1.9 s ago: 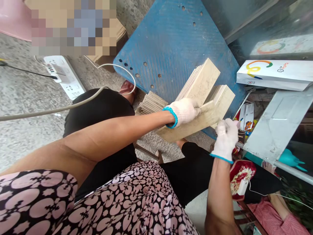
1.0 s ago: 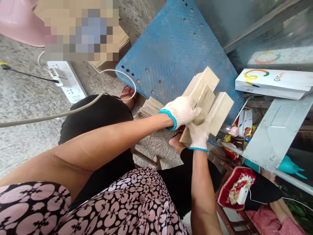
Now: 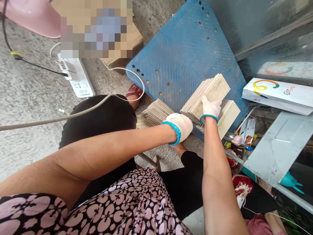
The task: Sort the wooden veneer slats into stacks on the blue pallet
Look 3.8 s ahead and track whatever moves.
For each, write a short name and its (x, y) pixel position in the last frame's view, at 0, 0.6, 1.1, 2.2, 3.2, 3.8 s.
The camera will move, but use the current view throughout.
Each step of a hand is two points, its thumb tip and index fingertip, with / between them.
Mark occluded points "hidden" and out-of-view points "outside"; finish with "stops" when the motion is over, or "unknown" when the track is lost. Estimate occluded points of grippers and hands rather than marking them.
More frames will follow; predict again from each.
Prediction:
bunch of pale wooden veneer slats: hidden hidden (183, 131) (206, 114) (207, 99) (207, 98)
left hand: (186, 128)/(185, 127) (189, 115)/(185, 114) (189, 119)/(186, 116) unknown
right hand: (204, 97)/(217, 101) (184, 125)/(188, 121) (187, 129)/(186, 131) (217, 116)/(210, 116) (218, 103)/(214, 106) (222, 100)/(220, 98)

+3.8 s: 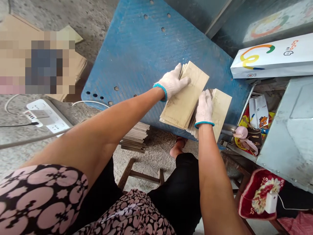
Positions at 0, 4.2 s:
bunch of pale wooden veneer slats: (186, 96) (173, 159)
left hand: (187, 82)/(180, 65) (140, 168)/(143, 164)

